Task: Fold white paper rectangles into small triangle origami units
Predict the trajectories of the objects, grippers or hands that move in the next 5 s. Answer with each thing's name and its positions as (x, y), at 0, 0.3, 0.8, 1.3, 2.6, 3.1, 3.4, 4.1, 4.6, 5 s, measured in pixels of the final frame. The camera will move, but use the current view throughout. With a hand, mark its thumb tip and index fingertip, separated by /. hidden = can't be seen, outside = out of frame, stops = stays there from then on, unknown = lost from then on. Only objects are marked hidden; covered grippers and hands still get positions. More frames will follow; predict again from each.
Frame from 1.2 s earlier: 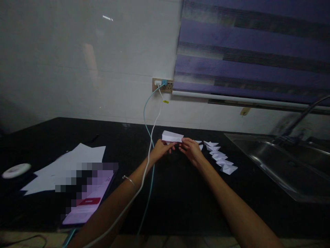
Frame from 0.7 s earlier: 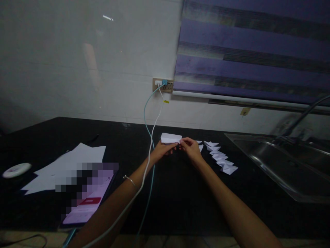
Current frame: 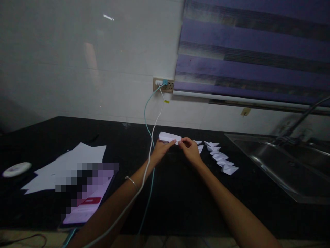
white folded origami paper: (170, 138) (171, 139) (174, 137) (175, 139) (176, 140) (176, 138) stops
left hand: (176, 141)/(175, 142) (176, 142)/(175, 140) (175, 139)/(176, 142) (177, 140)/(176, 143) (174, 137)/(175, 141) (173, 137)/(174, 140) (171, 135)/(173, 137) (170, 135)/(172, 135) (169, 135)/(170, 137) (170, 136)/(173, 135)
right hand: (179, 141)/(179, 143) (178, 141)/(180, 146) (180, 141)/(182, 145) (179, 141)/(180, 145) (179, 142)/(178, 142) (183, 139)/(183, 140) (181, 139)/(182, 140) (183, 139)/(184, 139) (185, 136)/(183, 137) (187, 135)/(184, 137)

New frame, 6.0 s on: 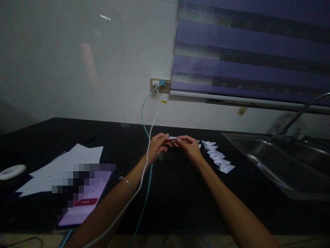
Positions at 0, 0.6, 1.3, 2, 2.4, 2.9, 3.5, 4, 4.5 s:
white folded origami paper: (173, 138) (173, 139) (174, 138) (174, 137) (171, 138) (171, 137) (172, 137) (167, 138) (168, 138)
left hand: (168, 135)/(169, 138) (172, 140)/(174, 141) (172, 140)/(170, 133) (174, 141)/(174, 138) (174, 139)/(173, 152) (167, 134)/(170, 148) (163, 132)/(169, 144) (169, 137)/(167, 140) (170, 142)/(170, 139)
right hand: (178, 140)/(178, 138) (180, 140)/(178, 140) (179, 140)/(182, 137) (179, 140)/(181, 139) (176, 141)/(178, 140) (177, 140)/(178, 140) (177, 139)/(179, 139) (171, 145)/(171, 141) (172, 146)/(170, 142)

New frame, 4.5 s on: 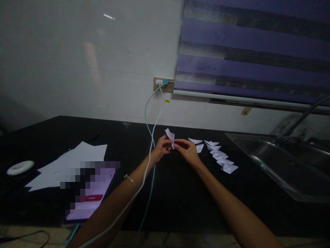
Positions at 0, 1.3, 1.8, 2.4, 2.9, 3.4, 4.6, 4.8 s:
left hand: (173, 142)/(173, 138) (176, 140)/(177, 141) (175, 137)/(175, 142) (179, 142)/(177, 145) (176, 139)/(174, 143) (177, 140)/(177, 142) (167, 132)/(169, 138) (166, 132)/(170, 139)
right hand: (175, 146)/(173, 141) (177, 144)/(180, 144) (178, 144)/(182, 139) (179, 143)/(185, 143) (179, 141)/(177, 141) (178, 142)/(177, 140) (171, 150)/(169, 151) (175, 145)/(172, 149)

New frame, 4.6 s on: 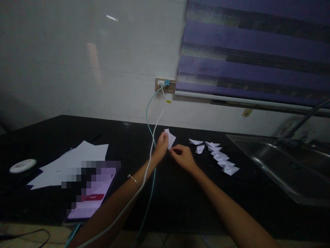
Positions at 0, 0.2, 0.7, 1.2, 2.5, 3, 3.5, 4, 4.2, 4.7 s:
white folded origami paper: (170, 139) (168, 139) (173, 147) (174, 150) (175, 154) (176, 153) (175, 151) (176, 149) stops
left hand: (168, 132)/(170, 138) (167, 133)/(171, 140) (177, 143)/(178, 144) (178, 147)/(181, 147) (179, 143)/(183, 152) (181, 145)/(182, 152) (179, 144)/(178, 150) stops
right hand: (172, 150)/(170, 151) (176, 145)/(173, 149) (180, 141)/(179, 143) (178, 144)/(178, 144) (178, 148)/(180, 149) (179, 148)/(177, 145) (179, 146)/(180, 143) (179, 144)/(181, 143) (179, 143)/(180, 143) (178, 144)/(178, 143)

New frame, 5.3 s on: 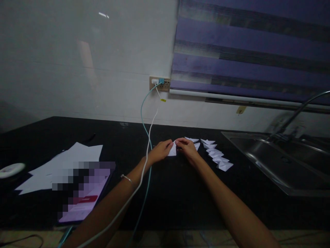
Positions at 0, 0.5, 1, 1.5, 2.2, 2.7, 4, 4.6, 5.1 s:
white folded origami paper: (173, 149) (173, 151) (173, 149) (177, 147) (176, 139) (172, 145) (174, 144) (173, 148) (174, 144)
left hand: (174, 144)/(173, 149) (175, 145)/(174, 151) (174, 144)/(174, 149) (175, 144)/(174, 152) (174, 142)/(174, 147) (172, 141)/(172, 143) (172, 145)/(173, 136) (174, 143)/(175, 143) (176, 143)/(177, 146)
right hand: (176, 142)/(176, 142) (177, 144)/(177, 144) (175, 143)/(174, 143) (180, 139)/(179, 142) (174, 141)/(177, 146) (172, 144)/(174, 148) (178, 144)/(173, 140) (176, 147)/(172, 142) (175, 147)/(173, 138)

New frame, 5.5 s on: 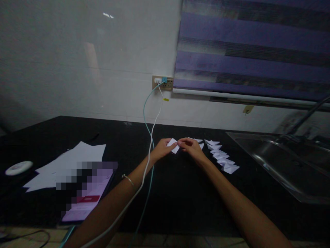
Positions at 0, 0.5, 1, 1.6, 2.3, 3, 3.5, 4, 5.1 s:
white folded origami paper: (174, 145) (176, 148) (177, 144) (181, 146) (178, 139) stops
left hand: (178, 143)/(177, 147) (177, 141)/(176, 149) (180, 144)/(179, 151) (183, 151)/(179, 158) (175, 138)/(175, 143) (175, 143)/(176, 138) (177, 140)/(175, 141) (177, 142)/(175, 138) (175, 140)/(172, 140)

